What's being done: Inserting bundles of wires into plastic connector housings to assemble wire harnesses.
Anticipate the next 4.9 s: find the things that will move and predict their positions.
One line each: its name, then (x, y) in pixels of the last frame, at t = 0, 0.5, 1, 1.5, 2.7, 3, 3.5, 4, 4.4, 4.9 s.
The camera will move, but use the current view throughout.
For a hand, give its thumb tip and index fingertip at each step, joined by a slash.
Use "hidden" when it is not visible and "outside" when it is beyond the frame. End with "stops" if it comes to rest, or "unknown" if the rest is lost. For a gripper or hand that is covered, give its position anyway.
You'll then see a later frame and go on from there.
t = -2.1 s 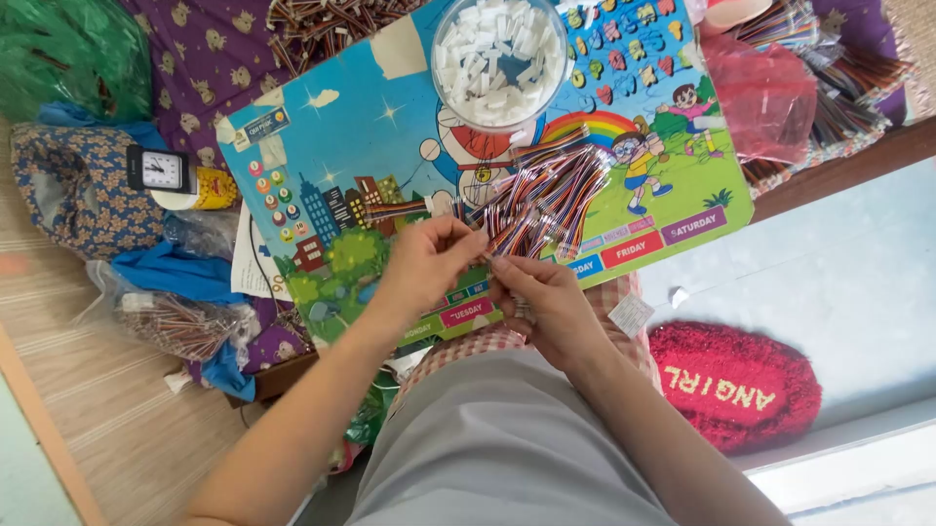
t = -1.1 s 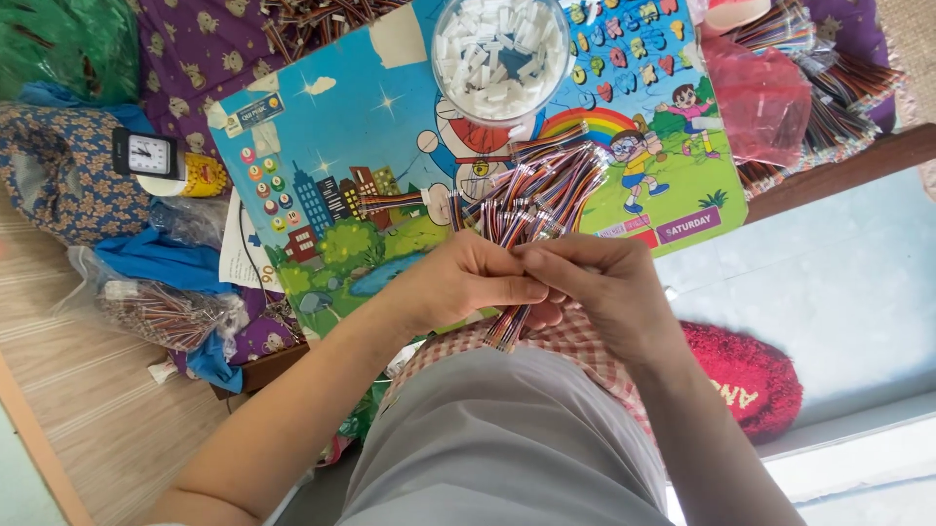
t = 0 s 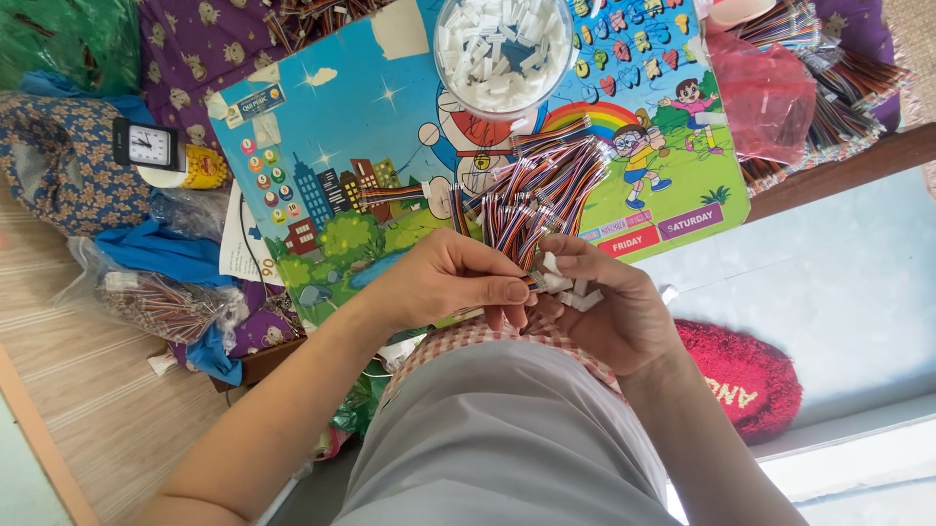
multicolored wire bundle: (512, 294) (509, 286) (479, 291) (481, 288) (489, 278) (499, 266) (498, 252) (510, 247) (504, 252) (409, 164)
white plastic connector housing: (550, 264) (539, 279) (536, 278) (531, 278) (532, 267) (526, 268) (532, 247) (543, 247) (540, 252) (431, 148)
handful of white connector housings: (573, 292) (579, 298) (591, 291) (593, 291) (588, 274) (575, 285) (586, 267) (594, 268) (589, 272) (594, 286)
left hand: (531, 298)/(539, 301) (523, 296)/(537, 295) (515, 296)/(518, 305) (514, 293)/(519, 297) (509, 279)/(522, 282) (513, 283)/(504, 301) (521, 261)/(523, 268) (517, 263)/(521, 274) (520, 258)/(526, 274) (428, 174)/(429, 151)
right hand: (557, 266)/(540, 241) (542, 275)/(532, 266) (550, 293)/(542, 267) (547, 296)/(537, 272) (533, 276)/(535, 260) (521, 283)/(523, 271) (525, 262)/(532, 250) (537, 271)/(542, 255) (530, 268)/(535, 254) (574, 224)/(560, 237)

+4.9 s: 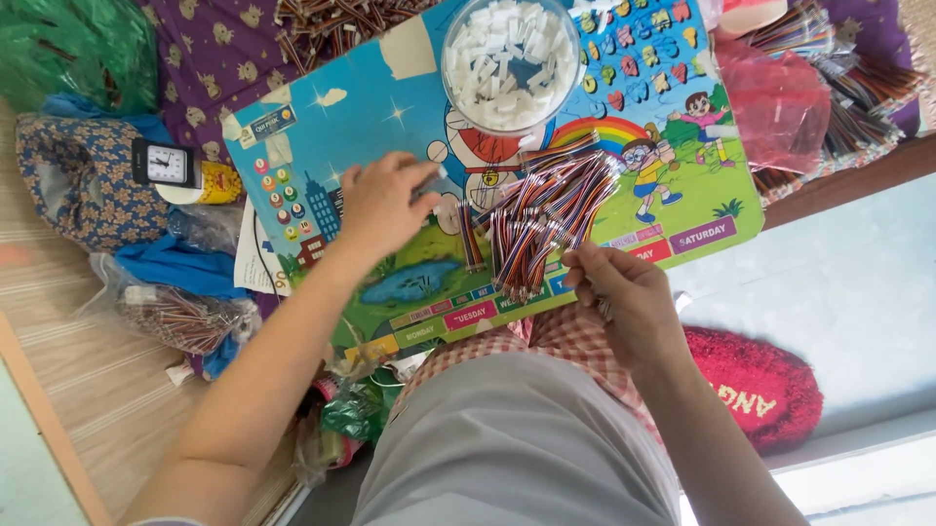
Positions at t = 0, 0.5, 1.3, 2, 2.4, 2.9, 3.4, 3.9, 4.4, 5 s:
multicolored wire bundle: (469, 237) (450, 246) (514, 287) (539, 336) (549, 335) (552, 333) (507, 328) (501, 319) (505, 315) (519, 300)
white plastic connector housing: (440, 171) (438, 150) stops
white plastic connector housing: hidden hidden hidden hidden (569, 291) (558, 302) (554, 308) (548, 305) (546, 301) (551, 292)
handful of white connector housings: (604, 307) hidden hidden hidden (599, 322) (604, 345) (607, 339) (608, 339) (602, 307) (604, 309)
left hand: (437, 194)/(438, 170) (451, 236)/(450, 243) (528, 259)/(542, 252) (563, 303)/(569, 305) (555, 330)/(565, 331) (550, 317)/(566, 324) (537, 316)/(533, 333) (529, 318)/(528, 330) (527, 309)/(532, 319) (533, 303)/(547, 316)
right hand: (583, 245)/(569, 257) (521, 274)/(508, 281) (512, 314)/(512, 321) (565, 268)/(550, 265) (570, 306)/(554, 261) (552, 326)/(542, 293) (572, 322)/(557, 302) (564, 320)/(549, 295) (552, 310)/(546, 288) (553, 303)/(557, 288)

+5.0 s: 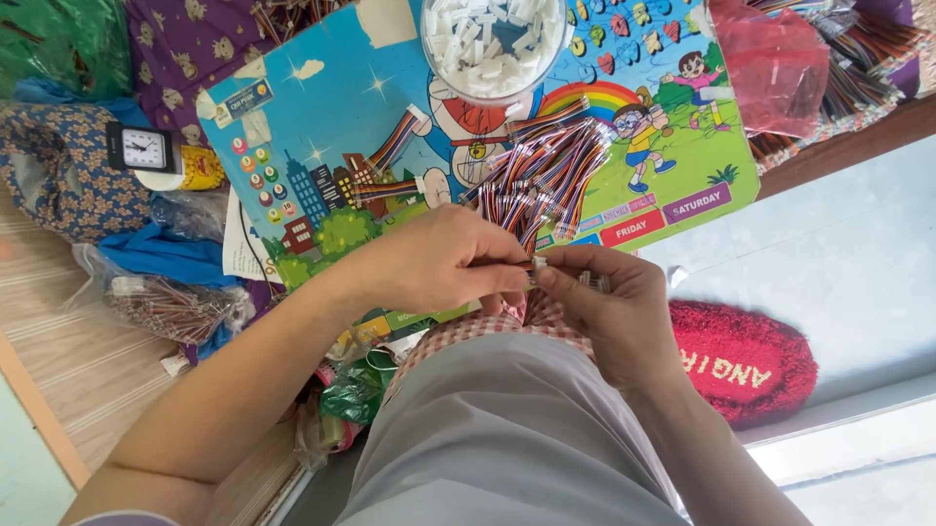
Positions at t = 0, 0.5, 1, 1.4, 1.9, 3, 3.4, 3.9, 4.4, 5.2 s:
multicolored wire bundle: (497, 269) (495, 264) (356, 145) stops
multicolored wire bundle: hidden hidden hidden (500, 236) (505, 215) (495, 286) (513, 280) (515, 286) (521, 290) (494, 295)
white plastic connector housing: (538, 264) (533, 265) (453, 194) (397, 144) stops
white plastic connector housing: hidden hidden hidden hidden hidden hidden (564, 262) (545, 277) (554, 284) (549, 287)
handful of white connector housings: (594, 281) (584, 284) hidden hidden hidden hidden (587, 294) (589, 317) (592, 304) (597, 284)
left hand: (518, 275)/(534, 288) (514, 266)/(519, 287) (456, 195)/(443, 189) (507, 236)/(477, 267) (534, 244)/(542, 233) (535, 258)/(542, 261) (533, 288)/(545, 282) (534, 297)/(549, 292) (539, 303)/(554, 300) (529, 299)/(537, 305)
right hand: (541, 276)/(545, 261) (529, 275)/(534, 263) (591, 225)/(578, 237) (512, 272)/(509, 263) (529, 257)/(527, 257) (550, 226)/(539, 232) (562, 273)/(544, 237) (540, 295)/(535, 264) (559, 304)/(546, 276) (560, 302)/(548, 276)

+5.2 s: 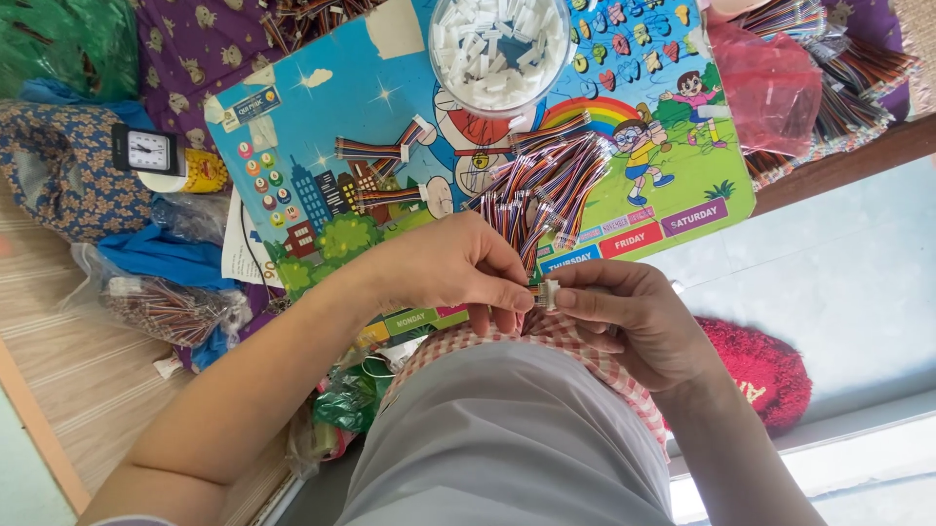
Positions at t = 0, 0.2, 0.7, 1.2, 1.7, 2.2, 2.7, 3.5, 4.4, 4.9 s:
multicolored wire bundle: (497, 300) (500, 297) (498, 291) (498, 281) (495, 270) (432, 211) (379, 161) stops
multicolored wire bundle: (550, 131) (550, 131) (550, 131) (550, 131) (550, 131) (550, 131) (554, 120) (540, 203) (540, 278) (527, 302)
white plastic connector housing: (550, 295) (546, 289) (541, 280) (536, 275) (531, 271) (474, 218) (416, 166) stops
handful of white connector housings: (597, 292) (599, 288) (595, 290) (586, 290) (576, 291) (579, 295) (581, 298) hidden (588, 288) (579, 302)
left hand: (532, 305)/(539, 310) (528, 301)/(535, 304) (526, 294)/(531, 301) (512, 281)/(522, 303) (518, 271)/(509, 298) (434, 162)/(444, 152) (514, 147)/(513, 146) (562, 215)/(574, 214) (552, 277)/(561, 282) (543, 317)/(550, 320)
right hand: (561, 309)/(550, 283) (553, 301)/(547, 275) (540, 288)/(544, 268) (536, 288)/(540, 271) (529, 281)/(531, 267) (574, 248)/(564, 242) (563, 248)/(551, 244) (538, 256)/(538, 261) (589, 271)/(560, 238) (553, 297)/(543, 267)

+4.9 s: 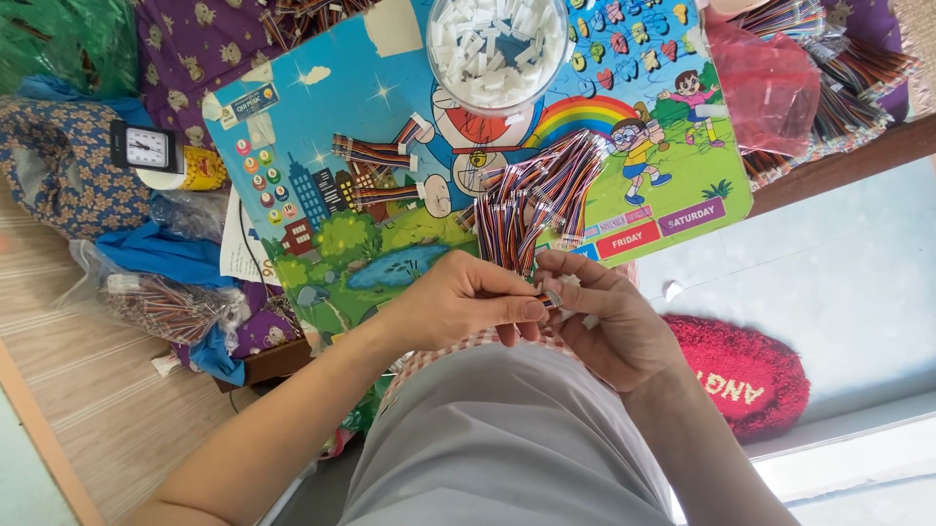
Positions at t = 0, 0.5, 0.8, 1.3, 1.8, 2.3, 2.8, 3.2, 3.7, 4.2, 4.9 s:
multicolored wire bundle: (524, 298) (517, 298) (488, 306) (492, 306) (498, 302) (504, 289) (498, 282) (489, 273) (405, 154) stops
multicolored wire bundle: hidden hidden hidden hidden hidden hidden hidden hidden hidden (506, 246) (502, 225)
white plastic connector housing: (553, 289) (550, 296) (542, 295) (545, 295) (544, 294) (539, 288) (533, 281) (521, 276) (435, 133) stops
handful of white connector housings: (576, 300) (587, 291) (597, 294) (605, 295) (599, 297) (590, 301) (581, 295) (567, 290) hidden hidden hidden
left hand: (540, 314)/(547, 317) (533, 304)/(546, 311) (522, 309)/(527, 317) (526, 305)/(525, 320) (529, 301)/(531, 312) (523, 292)/(538, 304) (515, 291)/(525, 313) (503, 279)/(500, 304) (528, 271)/(485, 272) (494, 249)/(473, 271) (519, 257)/(530, 250)
right hand: (550, 295)/(541, 265) (546, 299)/(540, 277) (554, 308)/(543, 280) (556, 312)/(548, 280) (545, 311)/(538, 279) (537, 302)/(541, 282) (528, 294)/(533, 275) (513, 287)/(518, 270) (597, 237)/(581, 242) (531, 272)/(525, 269) (498, 279)/(498, 278)

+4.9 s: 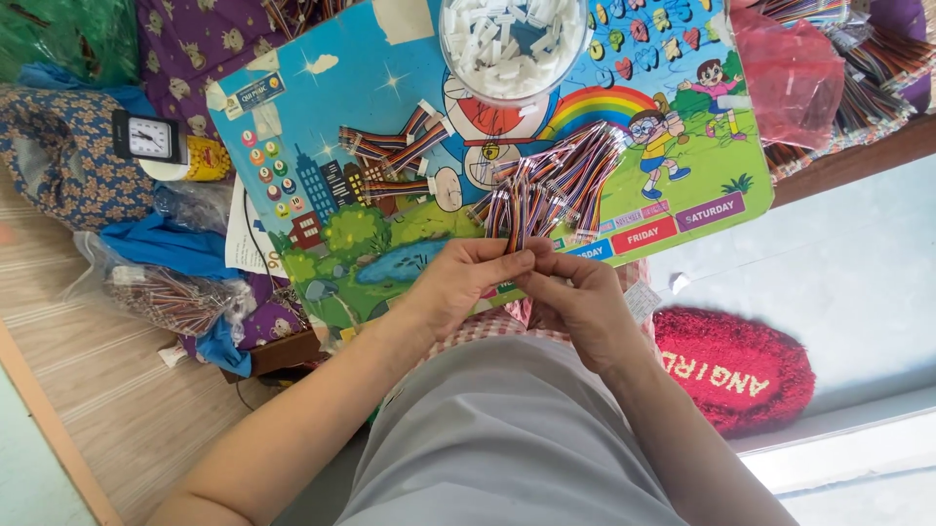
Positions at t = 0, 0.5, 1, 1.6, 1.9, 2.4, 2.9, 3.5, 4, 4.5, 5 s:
multicolored wire bundle: (519, 222) (521, 294) (539, 273) (543, 281) (539, 286) (503, 302) (502, 296) (519, 289) (525, 279) (528, 280) (511, 275)
white plastic connector housing: hidden hidden hidden (566, 274) (565, 279) (560, 274) (558, 283) (557, 274) (563, 264) (563, 269) (547, 270)
handful of white connector housings: hidden hidden hidden (593, 295) (601, 291) (604, 314) (607, 320) (605, 283) (610, 280) (614, 276) (597, 279)
left hand: (537, 255)/(547, 247) (551, 247)/(566, 245) (568, 276)/(569, 278) (559, 293)/(566, 298) (556, 298)/(560, 308) (542, 301)/(547, 311) (544, 298)/(543, 306) (549, 277)/(553, 284) (549, 263)/(552, 278) (548, 269)/(555, 285) (521, 269)/(525, 286)
right hand: (514, 277)/(514, 276) (580, 229)/(558, 238) (598, 217)/(562, 237) (570, 283)/(561, 245) (568, 298)/(562, 269) (567, 284)/(552, 272) (574, 294)/(560, 271) (551, 286)/(553, 267) (567, 282)/(563, 259) (569, 288)/(565, 266) (540, 277)/(548, 261)

